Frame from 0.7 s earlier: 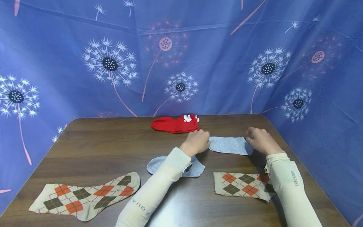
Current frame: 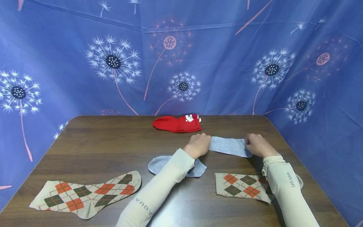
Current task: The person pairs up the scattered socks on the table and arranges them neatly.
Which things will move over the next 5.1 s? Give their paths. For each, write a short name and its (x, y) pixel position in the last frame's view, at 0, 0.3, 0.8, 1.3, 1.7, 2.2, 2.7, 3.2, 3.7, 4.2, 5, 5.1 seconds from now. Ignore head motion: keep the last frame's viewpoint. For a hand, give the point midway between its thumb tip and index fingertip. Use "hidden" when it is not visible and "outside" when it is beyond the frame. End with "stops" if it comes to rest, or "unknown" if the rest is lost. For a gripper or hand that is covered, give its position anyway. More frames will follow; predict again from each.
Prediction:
light gray ankle sock: (229, 146) (228, 145) (228, 144) (222, 148) (217, 151) (213, 152) (207, 153) (198, 156) (187, 159) (179, 167) (179, 166) (179, 165)
left hand: (210, 143) (207, 142) (203, 140) (195, 146) (188, 148) (184, 150) (179, 154) (171, 159) (158, 163) (151, 171) (169, 180) (169, 179)
right hand: (252, 146) (249, 143) (248, 140) (241, 143) (237, 145) (234, 146) (229, 148) (223, 151) (213, 154) (204, 160) (194, 179) (194, 178)

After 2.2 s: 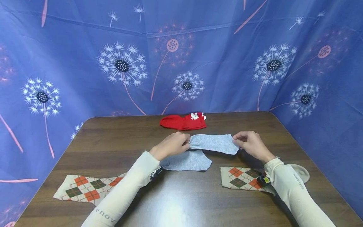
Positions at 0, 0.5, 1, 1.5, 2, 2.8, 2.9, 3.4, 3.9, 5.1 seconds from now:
light gray ankle sock: (213, 143) (208, 145) (201, 148) (191, 151) (184, 159) (184, 159) (184, 157) (183, 146) (185, 137) (186, 137)
left hand: (189, 146) (184, 149) (176, 153) (164, 157) (158, 165) (175, 173) (175, 172) (178, 160) (180, 148) (145, 157)
right hand: (238, 141) (232, 143) (226, 146) (217, 149) (208, 154) (198, 172) (198, 171) (198, 157) (198, 146) (174, 167)

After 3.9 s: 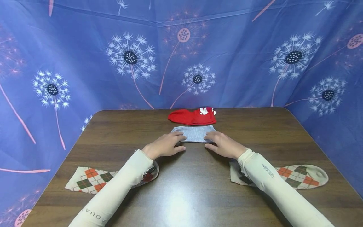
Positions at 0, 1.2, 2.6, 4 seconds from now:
beige argyle sock: (108, 178) (108, 178) (115, 182) (168, 170)
left hand: (189, 144) (153, 154) (86, 175) (133, 164)
right hand: (208, 143) (183, 165) (167, 169) (218, 160)

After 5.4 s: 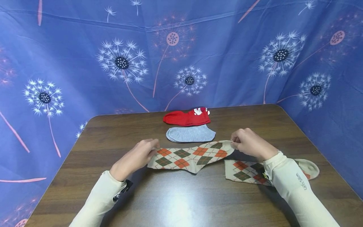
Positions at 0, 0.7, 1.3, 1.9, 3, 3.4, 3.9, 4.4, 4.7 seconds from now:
beige argyle sock: (259, 173) (259, 173) (259, 173) (259, 173) (259, 173) (259, 173) (272, 171) (264, 168) (259, 162)
left hand: (160, 153) (169, 150) (169, 150) (185, 158) (227, 169) (239, 166) (238, 167) (228, 160) (225, 153)
right hand: (237, 147) (240, 145) (236, 143) (248, 144) (303, 155) (311, 159) (313, 169) (318, 170) (314, 164)

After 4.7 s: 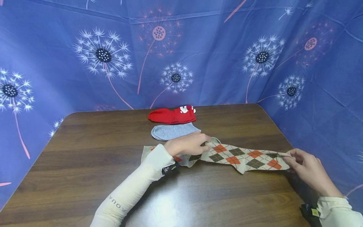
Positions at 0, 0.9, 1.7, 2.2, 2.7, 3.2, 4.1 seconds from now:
beige argyle sock: (244, 158) (237, 168) (226, 168) (215, 170) (205, 168) (192, 160) (179, 154)
left hand: (210, 150) (194, 161) (182, 164) (173, 166) (165, 165) (156, 158) (145, 157)
right hand: (289, 158) (278, 160) (267, 158) (261, 158) (252, 157) (240, 154) (221, 145)

